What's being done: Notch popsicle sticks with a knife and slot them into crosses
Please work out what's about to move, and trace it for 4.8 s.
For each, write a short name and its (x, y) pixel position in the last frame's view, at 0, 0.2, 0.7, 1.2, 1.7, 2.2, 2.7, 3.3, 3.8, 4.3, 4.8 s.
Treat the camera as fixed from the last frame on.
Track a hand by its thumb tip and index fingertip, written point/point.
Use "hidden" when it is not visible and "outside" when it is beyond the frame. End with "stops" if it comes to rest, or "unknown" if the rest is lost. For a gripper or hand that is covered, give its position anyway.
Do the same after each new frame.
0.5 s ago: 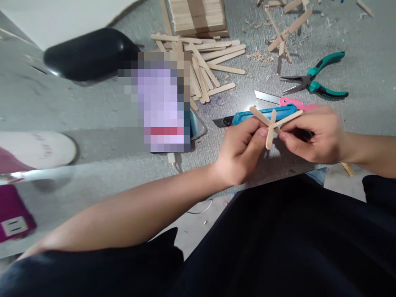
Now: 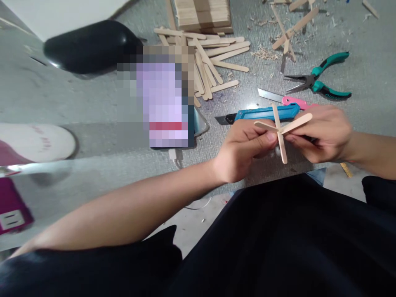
popsicle stick cross: (280, 132) (279, 130) (281, 134) (281, 124) (273, 114) (281, 121) (276, 118) (276, 119) (286, 116) (285, 116) (282, 111)
left hand: (297, 132)/(276, 152) (295, 132)/(271, 151) (285, 138)/(280, 150) (271, 128)/(287, 124) (266, 123)/(268, 107) (269, 120)/(276, 120) (262, 114)/(269, 114) (262, 113)/(265, 110) (265, 124)/(262, 104) (263, 115)/(263, 112) (267, 152)/(266, 106)
right hand: (286, 139)/(280, 144) (285, 137)/(278, 139) (288, 124)/(277, 123) (292, 127)/(295, 125) (282, 119)/(286, 116) (282, 125)/(283, 124) (283, 121)/(280, 119) (285, 117)/(283, 121) (288, 100)/(294, 117) (305, 94)/(303, 123) (294, 105)/(290, 119)

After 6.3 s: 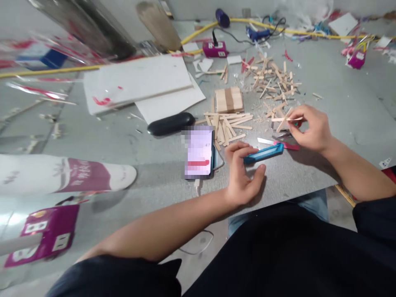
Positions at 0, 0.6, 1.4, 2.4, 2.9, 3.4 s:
popsicle stick cross: (285, 120) (299, 106) (298, 108) (298, 105) (298, 106) (280, 86)
left hand: (264, 166)/(256, 152) (263, 166)/(264, 158) (261, 163)/(264, 159) (260, 162)/(263, 158) (264, 164)/(267, 161) (265, 166)/(269, 162)
right hand: (290, 124)/(289, 122) (304, 108)/(300, 108) (301, 106)/(296, 108) (289, 113)/(288, 100) (298, 109)/(294, 106) (283, 93)/(280, 76)

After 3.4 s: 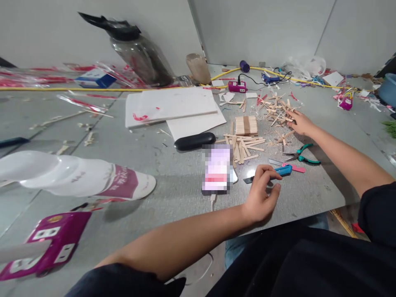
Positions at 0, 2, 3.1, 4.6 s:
left hand: (276, 185)/(280, 180) (275, 182)/(277, 180) (292, 211)/(295, 210) (263, 173)/(266, 175)
right hand: (288, 123)/(286, 110) (279, 116)/(277, 124) (299, 160)/(296, 151) (299, 161)/(300, 154)

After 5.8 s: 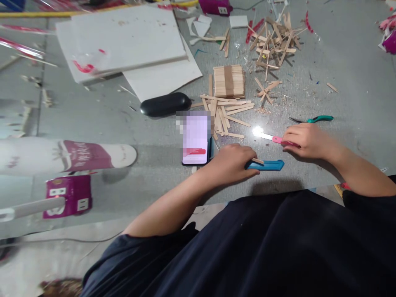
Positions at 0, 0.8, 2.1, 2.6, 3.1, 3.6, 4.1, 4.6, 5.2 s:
small pink knife: (278, 140) (291, 121) (282, 148) (279, 147) (284, 142) (295, 120) (300, 117) (302, 117) (305, 114)
single popsicle stick: (255, 161) (259, 159) (268, 147) (262, 151) (252, 156) (263, 133) (264, 142) (265, 111) (276, 118)
left hand: (257, 171)/(252, 166) (257, 156)/(256, 159) (240, 142)/(239, 137) (253, 152)/(252, 155) (245, 151)/(241, 157) (249, 131)/(252, 134) (256, 138)/(256, 142) (255, 109)/(256, 112) (264, 115)/(264, 117)
right hand: (281, 149)/(283, 146) (295, 126)/(294, 125) (279, 145)/(282, 148) (274, 154)/(275, 148) (285, 142)/(282, 142) (294, 124)/(295, 125) (298, 120)/(302, 121) (301, 119)/(302, 120) (303, 117)/(303, 118)

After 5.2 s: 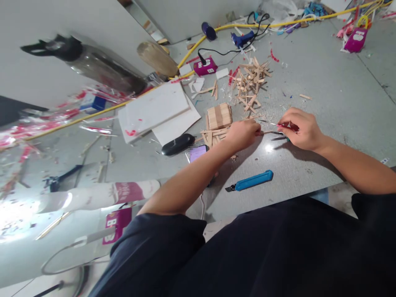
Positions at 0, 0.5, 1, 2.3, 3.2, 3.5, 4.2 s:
popsicle stick cross: (249, 106) (249, 106) (249, 106) (279, 60) (271, 69) (269, 71) (255, 117)
small pink knife: (281, 125) (284, 122) (277, 156) (281, 160) stops
single popsicle stick: (267, 132) (268, 120) (267, 124) hidden (245, 125) (242, 126) (232, 127)
left hand: (254, 133)/(256, 134) (259, 120)/(259, 121) (257, 124)/(260, 126) unknown
right hand: (278, 127)/(279, 129) (281, 125)/(282, 126) (280, 158)/(281, 158) (277, 54)/(286, 59) (271, 67)/(278, 66) (268, 66)/(276, 68) (258, 116)/(256, 112)

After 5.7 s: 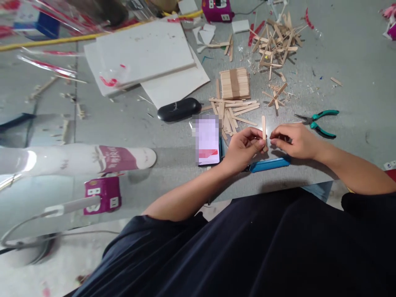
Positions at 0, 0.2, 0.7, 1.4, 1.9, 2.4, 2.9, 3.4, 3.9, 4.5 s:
blue utility knife: (267, 165) (264, 165) (263, 134) (262, 125) stops
small pink knife: (286, 148) (288, 147) (290, 144) (293, 141) (291, 144) (288, 146) (281, 140) (284, 132) (281, 133) (276, 165)
single popsicle stick: (264, 130) (261, 128) (290, 184) (286, 181) (257, 153) (258, 152) (274, 162) (270, 149) (250, 140) (283, 201)
left hand: (270, 141)/(262, 140) (265, 139)/(259, 138) (278, 188)/(281, 191) (276, 178)/(279, 171) (253, 157)/(256, 164) (255, 161)/(255, 162) (267, 164)/(260, 170) (265, 155)/(260, 160) (249, 145)/(247, 144) (276, 193)/(275, 196)
right hand: (271, 143)/(273, 144) (271, 169)/(273, 157) (272, 143)/(270, 135) (298, 146)/(298, 141) (291, 145)/(294, 145) (288, 147)/(292, 147) (278, 144)/(284, 143) (276, 141)/(286, 136) (278, 140)/(277, 126) (266, 172)/(253, 179)

